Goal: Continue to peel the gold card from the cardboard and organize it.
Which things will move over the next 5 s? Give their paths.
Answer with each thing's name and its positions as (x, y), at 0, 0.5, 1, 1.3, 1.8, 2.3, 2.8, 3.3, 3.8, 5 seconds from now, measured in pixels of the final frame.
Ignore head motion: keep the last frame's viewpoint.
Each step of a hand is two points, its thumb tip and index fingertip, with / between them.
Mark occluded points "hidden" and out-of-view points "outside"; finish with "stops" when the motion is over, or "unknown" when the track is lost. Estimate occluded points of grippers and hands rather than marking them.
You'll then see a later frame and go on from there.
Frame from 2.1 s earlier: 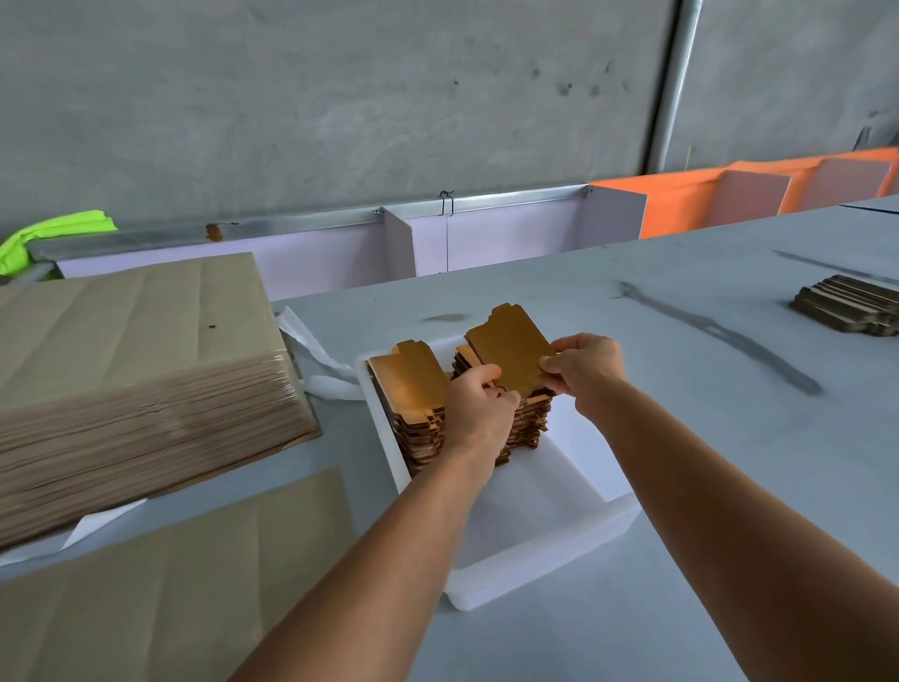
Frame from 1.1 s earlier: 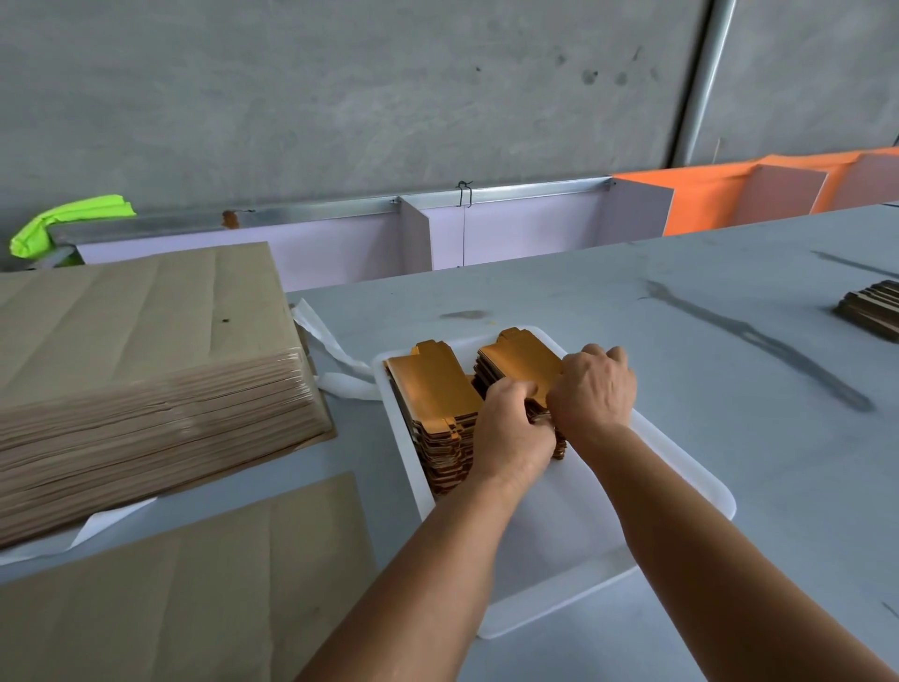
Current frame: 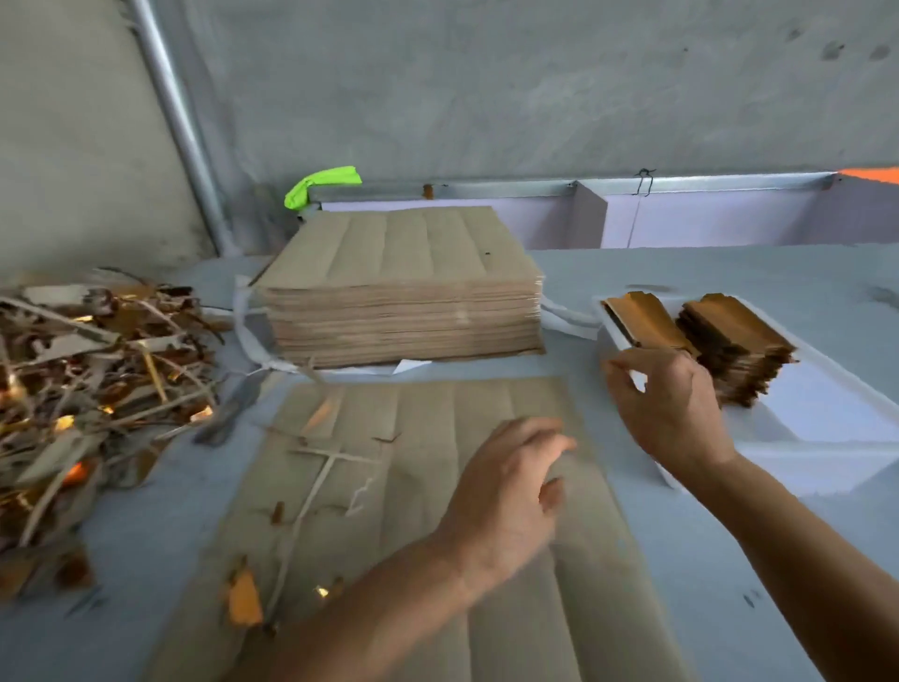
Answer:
bunch of cardboard scraps: (298, 520) outside (288, 549) (280, 496) (275, 497) (256, 474) (168, 369) outside outside hidden
left hand: (550, 480)/(569, 441) outside/(317, 581) (260, 533)/(251, 547) (229, 477)/(229, 493) (282, 461)/(290, 473) (285, 470)/(284, 474) (136, 348)/(138, 325) outside (1, 359)/outside (406, 665)/(363, 626)
right hand: (617, 368)/(611, 384) outside/(304, 619) (348, 563)/(342, 558) (312, 467)/(349, 411) (296, 496)/(279, 505) (243, 532)/(247, 483) (334, 535)/(316, 513) (358, 545)/(340, 520) (408, 619)/(380, 567) (577, 547)/(598, 541)

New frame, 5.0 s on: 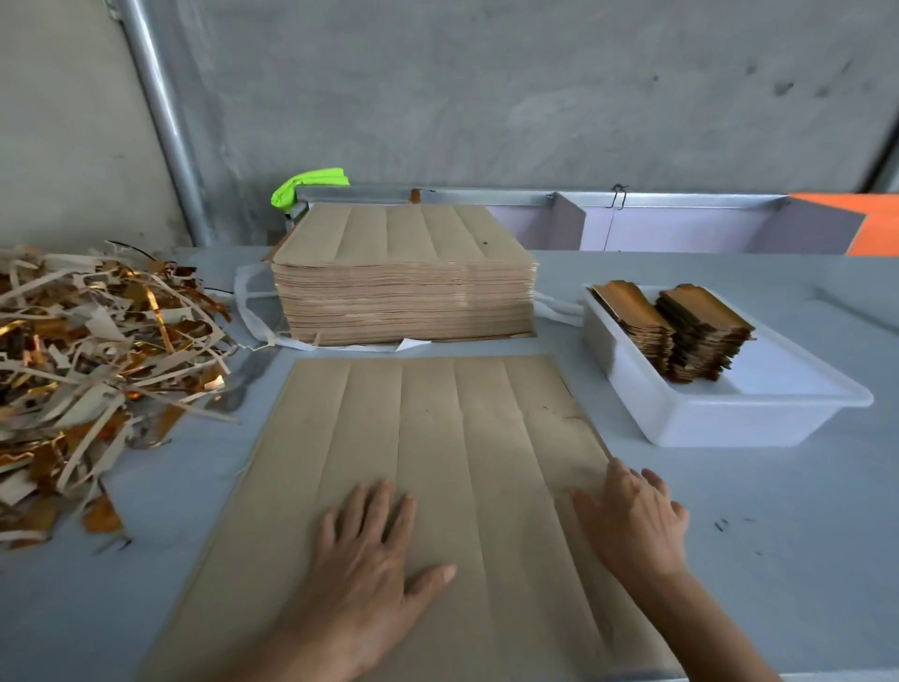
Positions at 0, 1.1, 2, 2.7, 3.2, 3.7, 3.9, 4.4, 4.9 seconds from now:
die-cut cardboard sheet: (421, 506) (420, 494) (420, 501) (394, 492) (392, 494) (396, 489) stops
bunch of brown-backed gold cards: hidden hidden hidden (622, 495) (667, 435) (555, 434) (548, 434) (505, 438) (597, 380)
left hand: (437, 577)/(390, 557) (580, 459)/(553, 463) (546, 424)/(560, 444) (501, 448)/(505, 443) (472, 431)/(485, 436) (512, 422)/(531, 434) (501, 429)/(518, 444) (489, 353)/(471, 380) (448, 374)/(464, 374)
right hand: (581, 482)/(598, 479) (568, 438)/(569, 441) (543, 443)/(543, 446) (666, 513)/(643, 501) (701, 425)/(700, 362) (526, 402)/(514, 422) (538, 414)/(543, 439) (506, 418)/(509, 444) (622, 384)/(605, 329)

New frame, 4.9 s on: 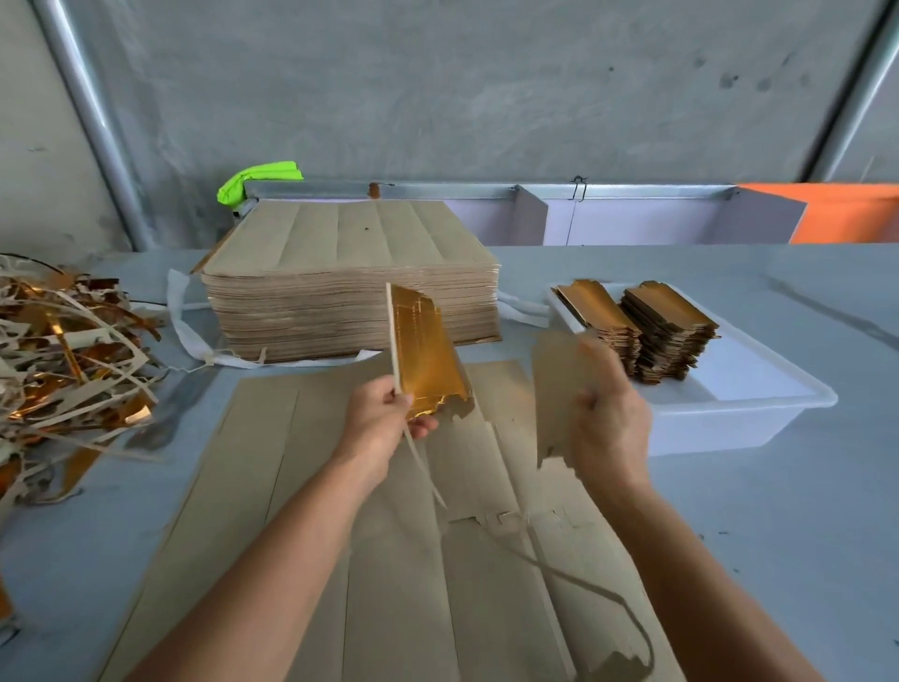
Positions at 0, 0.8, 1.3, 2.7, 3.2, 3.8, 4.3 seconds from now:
die-cut cardboard sheet: (351, 520) (343, 511) (347, 504) (337, 492) (333, 491) (334, 496) (348, 505)
bunch of brown-backed gold cards: (565, 397) (497, 398) (449, 374) (403, 379) (429, 376) (528, 338) (532, 363)
long cardboard waste strip: hidden hidden hidden hidden hidden (343, 443) (430, 538)
left hand: (405, 394)/(423, 394) (390, 331)/(390, 372) (448, 358)/(434, 395) (379, 396)/(375, 403) (368, 368)/(344, 376) (314, 348)/(293, 338) (435, 424)/(482, 398)
right hand: (592, 400)/(571, 340) (491, 384)/(496, 404) (448, 391)/(447, 394) (376, 393)/(405, 381) (419, 358)/(426, 367) (539, 351)/(540, 338) (557, 372)/(568, 287)

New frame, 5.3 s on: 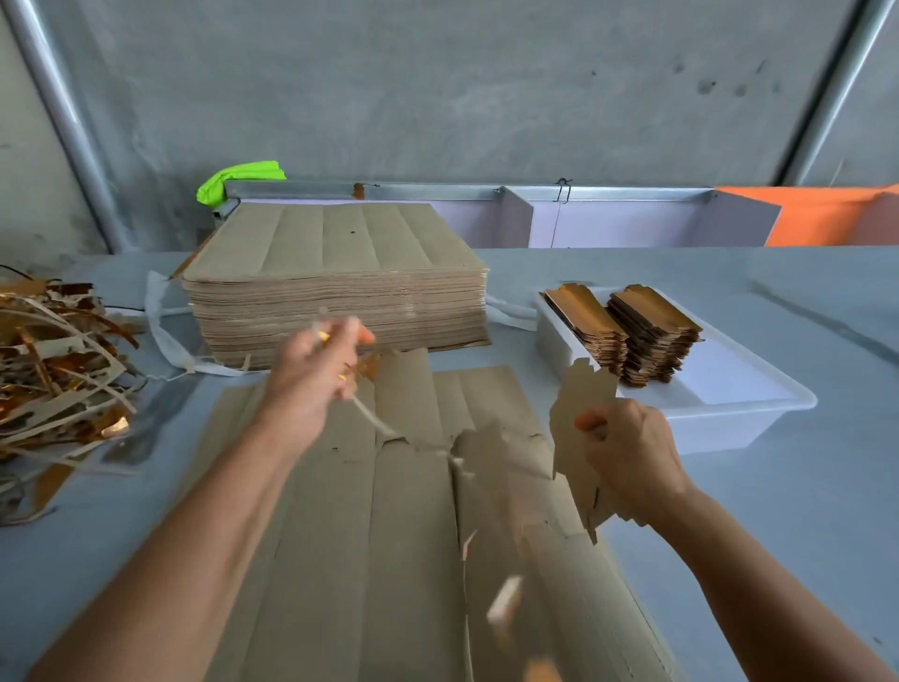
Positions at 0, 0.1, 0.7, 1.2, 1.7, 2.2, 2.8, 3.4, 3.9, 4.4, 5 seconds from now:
die-cut cardboard sheet: (330, 513) (320, 505) (306, 531) (306, 561) (275, 570) (294, 563) (261, 576) (207, 615) (307, 552) (367, 496) (355, 534)
bunch of brown-backed gold cards: (586, 443) (579, 446) (439, 451) (452, 401) (571, 374) (504, 533) (512, 503) (576, 453) (554, 470) (651, 445) (519, 523)
long cardboard waste strip: (407, 439) (377, 442) (372, 498) (405, 507) (380, 538) (377, 454) (363, 451) (351, 441) (529, 557) (505, 566) (478, 545)
left hand: (356, 319)/(365, 338) (265, 270)/(292, 299) (297, 386)/(308, 412) (442, 522)/(439, 469) (416, 525)/(418, 516) (401, 500)/(425, 489) (404, 518)/(419, 487) (400, 547)/(363, 544) (497, 526)/(470, 518) (463, 503)/(481, 519) (443, 523)/(469, 515)
right hand: (606, 427)/(585, 421) (591, 425)/(576, 422) (419, 435)/(433, 438) (459, 395)/(471, 420) (578, 368)/(591, 365) (476, 488)/(441, 509) (527, 472)/(529, 441) (591, 436)/(627, 384) (544, 471)/(586, 436) (641, 445)/(668, 428) (476, 476)/(471, 503)

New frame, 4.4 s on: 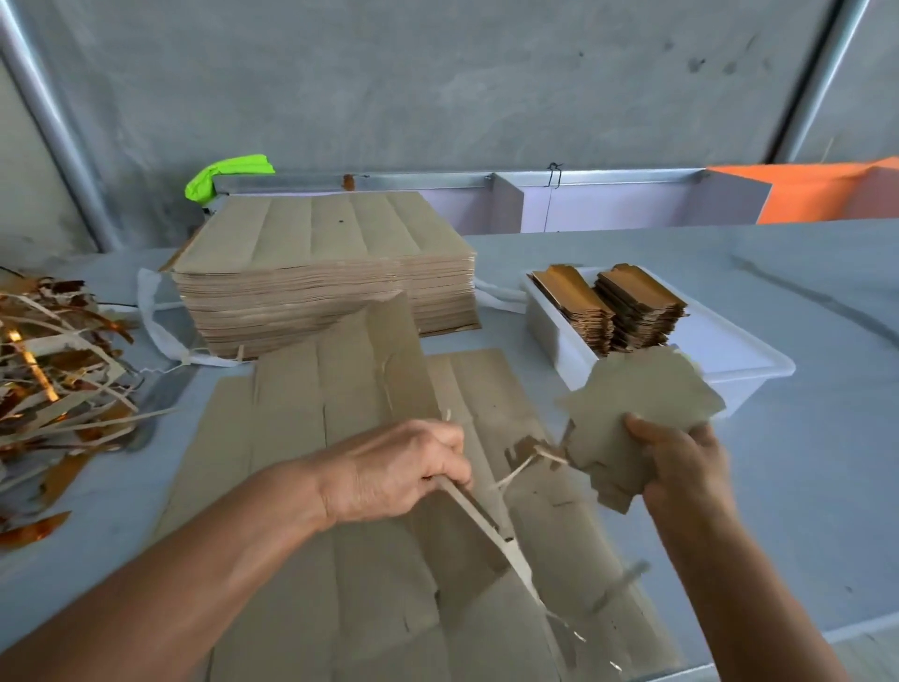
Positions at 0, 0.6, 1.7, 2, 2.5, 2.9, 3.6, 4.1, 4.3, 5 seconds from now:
die-cut cardboard sheet: (358, 471) (348, 506) (332, 500) (334, 486) (341, 482) (307, 437) (268, 540) (282, 544) (279, 545) (296, 533)
bunch of brown-backed gold cards: (632, 415) (505, 491) (576, 426) (539, 430) (493, 426) (543, 412) (514, 484) (518, 446) (562, 434) (518, 457)
long cardboard waste strip: (492, 532) (465, 512) (500, 591) (453, 656) (433, 653) (362, 551) hidden hidden hidden hidden
left hand: (450, 475)/(468, 489) (432, 494)/(456, 485) (408, 526)/(457, 500) (449, 577)/(424, 599) (401, 622)/(402, 638) (299, 551)/(306, 582) (475, 431)/(461, 392) (366, 384)/(378, 366) (352, 377)/(366, 356) (447, 453)/(457, 436)
right hand: (622, 415)/(648, 398) (463, 448)/(459, 475) (588, 416)/(587, 413) (550, 400)/(520, 394) (479, 393)/(478, 394) (544, 387)/(548, 386) (483, 451)/(464, 431) (513, 414)/(515, 415) (577, 391)/(567, 353) (495, 382)/(497, 406)

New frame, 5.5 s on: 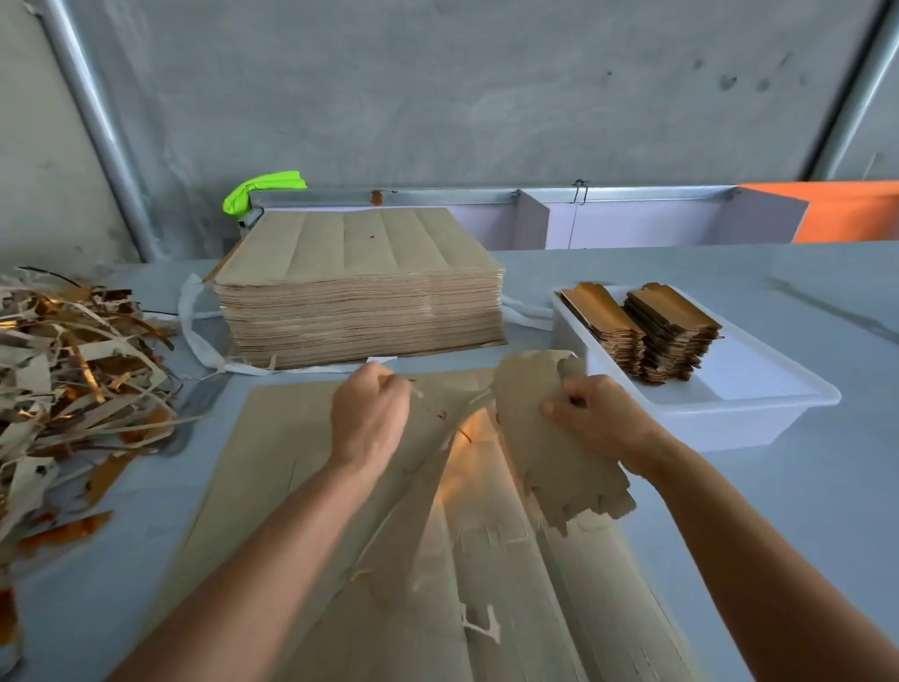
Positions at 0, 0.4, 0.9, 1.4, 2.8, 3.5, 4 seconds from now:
die-cut cardboard sheet: (358, 548) (371, 521) (325, 533) (332, 549) (365, 564) (356, 564) (345, 569)
bunch of brown-backed gold cards: (555, 439) (553, 428) (505, 394) (488, 392) (484, 399) (552, 362) (584, 414)
left hand: (401, 381)/(402, 386) (465, 387)/(462, 386) (474, 340)/(445, 378) (445, 333)/(455, 356) (447, 479)/(446, 439) (416, 483)/(411, 443) (354, 409)/(342, 331)
right hand: (542, 403)/(544, 418) (532, 401)/(539, 407) (501, 386)/(516, 316) (486, 375)/(497, 355) (486, 380)/(483, 387) (576, 351)/(565, 351) (589, 375)/(626, 335)

